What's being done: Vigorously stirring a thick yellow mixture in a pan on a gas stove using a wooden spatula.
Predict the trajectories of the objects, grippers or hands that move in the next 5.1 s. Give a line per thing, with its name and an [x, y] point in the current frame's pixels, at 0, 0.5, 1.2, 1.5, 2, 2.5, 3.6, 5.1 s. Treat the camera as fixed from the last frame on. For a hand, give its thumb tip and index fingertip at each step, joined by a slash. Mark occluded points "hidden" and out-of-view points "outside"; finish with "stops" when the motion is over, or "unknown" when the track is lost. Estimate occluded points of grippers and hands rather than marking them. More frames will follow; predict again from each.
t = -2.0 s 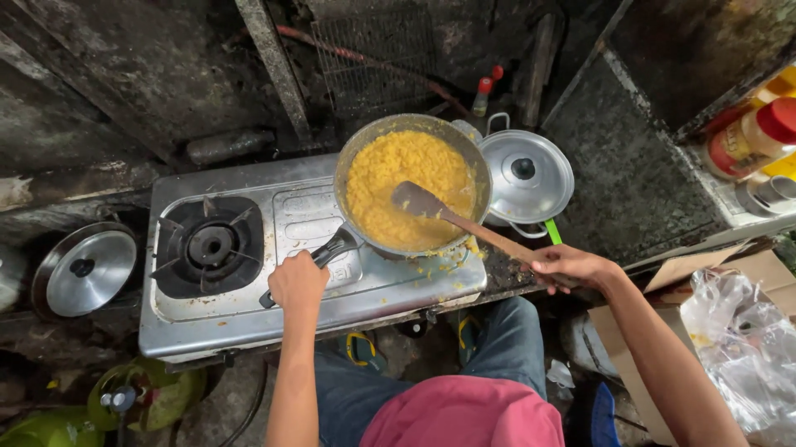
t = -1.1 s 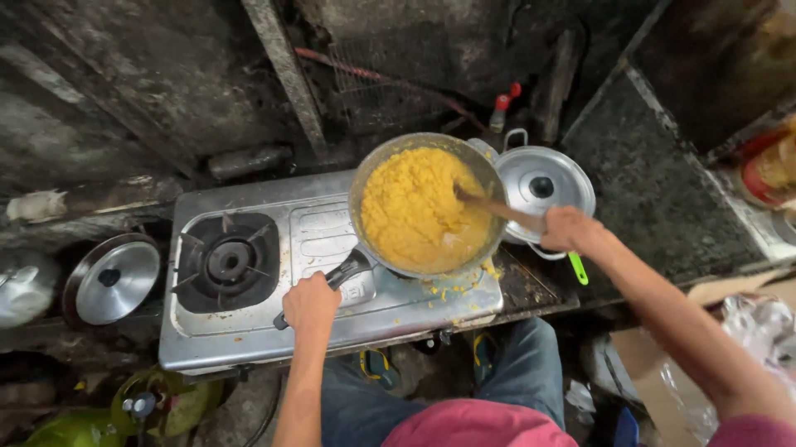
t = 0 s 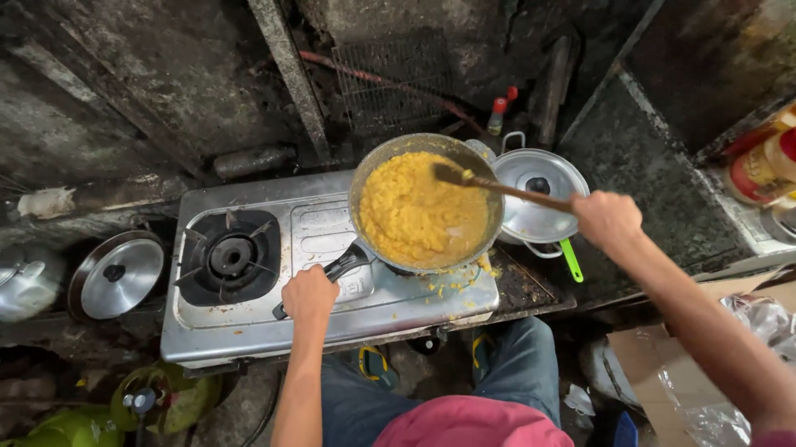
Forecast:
wooden spatula: [510, 190] [476, 241] [477, 227] [506, 191] [476, 221] [513, 180] [455, 254] [491, 223]
right hand: [588, 215]/[584, 207] [523, 277]/[523, 277] [556, 258]/[555, 258] [565, 219]/[564, 217] [526, 253]/[521, 239] [583, 192]/[577, 187] [479, 298]/[496, 298] [532, 262]/[533, 260]

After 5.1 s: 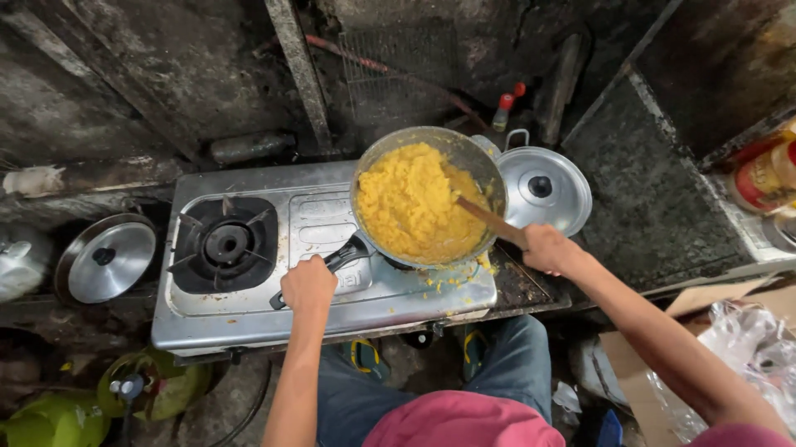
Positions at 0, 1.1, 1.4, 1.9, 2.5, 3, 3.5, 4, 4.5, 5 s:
wooden spatula: [490, 219] [467, 229] [512, 187] [503, 213] [478, 242] [462, 260] [458, 255] [455, 249] [447, 241] [473, 231]
right hand: [531, 260]/[531, 257] [533, 285]/[537, 269] [574, 226]/[577, 217] [557, 257]/[560, 260] [519, 286]/[520, 287] [484, 299]/[485, 297] [477, 295]/[478, 290] [473, 293]/[466, 284] [465, 296]/[448, 283] [501, 304]/[507, 274]

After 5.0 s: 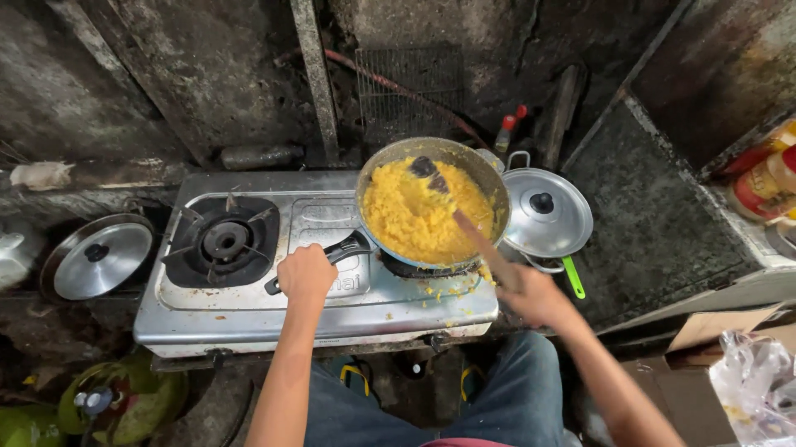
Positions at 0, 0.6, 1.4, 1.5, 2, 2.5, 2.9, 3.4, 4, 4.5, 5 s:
wooden spatula: [473, 232] [521, 223] [454, 256] [448, 256] [443, 242] [447, 232] [449, 234] [484, 225] [525, 215] [530, 252] [455, 267]
right hand: [500, 304]/[505, 277] [575, 253]/[576, 249] [478, 300]/[473, 294] [465, 301]/[461, 295] [447, 296]/[445, 288] [458, 296]/[454, 288] [461, 304]/[457, 299] [526, 297]/[530, 284] [587, 260]/[583, 244] [607, 270]/[584, 271] [482, 320]/[483, 316]

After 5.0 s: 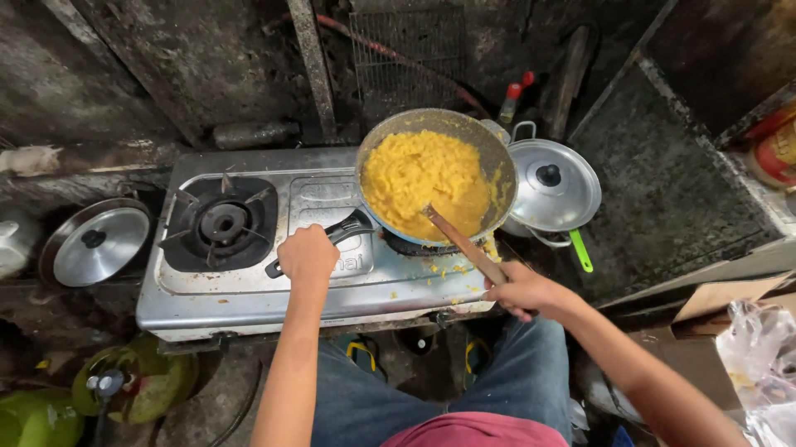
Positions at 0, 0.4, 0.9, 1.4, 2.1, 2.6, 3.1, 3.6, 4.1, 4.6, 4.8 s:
wooden spatula: [461, 242] [457, 237] [456, 222] [456, 210] [547, 210] [468, 236] [457, 231] [455, 214] [495, 241] [443, 233] [437, 229]
right hand: [489, 297]/[490, 292] [473, 299]/[474, 292] [469, 292]/[470, 287] [478, 292]/[469, 285] [630, 261]/[613, 246] [511, 280]/[517, 279] [484, 290]/[482, 284] [483, 282]/[482, 278] [558, 293]/[564, 291] [459, 275]/[465, 281] [451, 279]/[459, 285]

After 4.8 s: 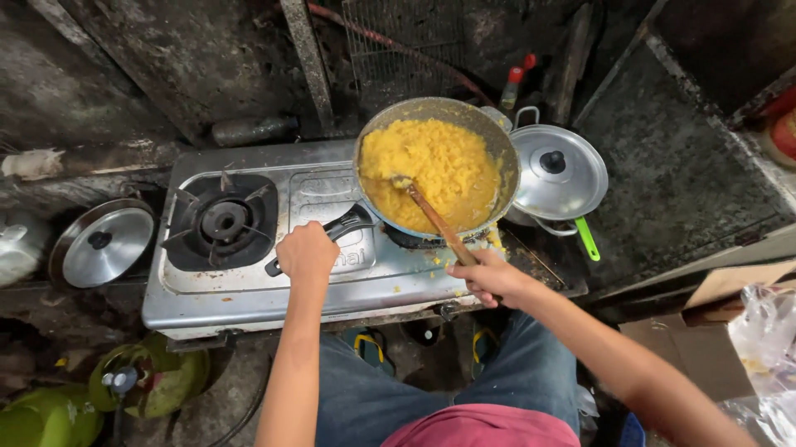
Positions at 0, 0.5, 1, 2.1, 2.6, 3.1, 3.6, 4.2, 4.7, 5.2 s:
wooden spatula: [437, 221] [440, 206] [524, 192] [498, 230] [461, 233] [449, 208] [459, 198] [478, 198] [560, 177] [520, 216]
right hand: [452, 271]/[460, 277] [460, 254]/[445, 266] [548, 246]/[552, 239] [554, 265]/[544, 259] [494, 285]/[487, 276] [474, 276]/[458, 267] [484, 269]/[458, 260] [508, 282]/[496, 267] [634, 216]/[637, 201] [596, 247]/[583, 241]

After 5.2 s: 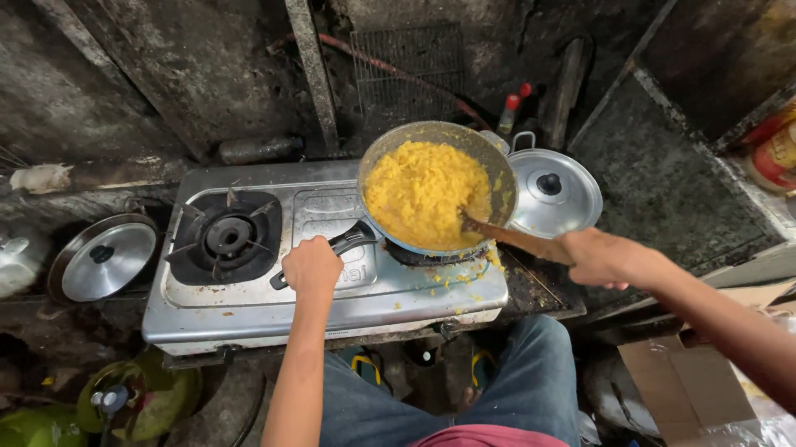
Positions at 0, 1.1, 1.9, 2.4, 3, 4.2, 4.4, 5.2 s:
wooden spatula: [516, 238] [452, 250] [478, 235] [499, 222] [523, 209] [520, 206] [502, 216] [476, 236]
left hand: [326, 260]/[321, 263] [329, 259]/[322, 263] [328, 262]/[322, 263] [329, 263]/[321, 264] [326, 262]/[322, 264] [326, 263]/[320, 264] [325, 263]/[321, 264] [352, 262]/[319, 240]
right hand: [589, 269]/[576, 264] [485, 315]/[477, 306] [504, 312]/[492, 298] [525, 295]/[519, 284] [566, 237]/[564, 238] [576, 237]/[575, 232] [556, 258]/[557, 248] [540, 284]/[531, 268]

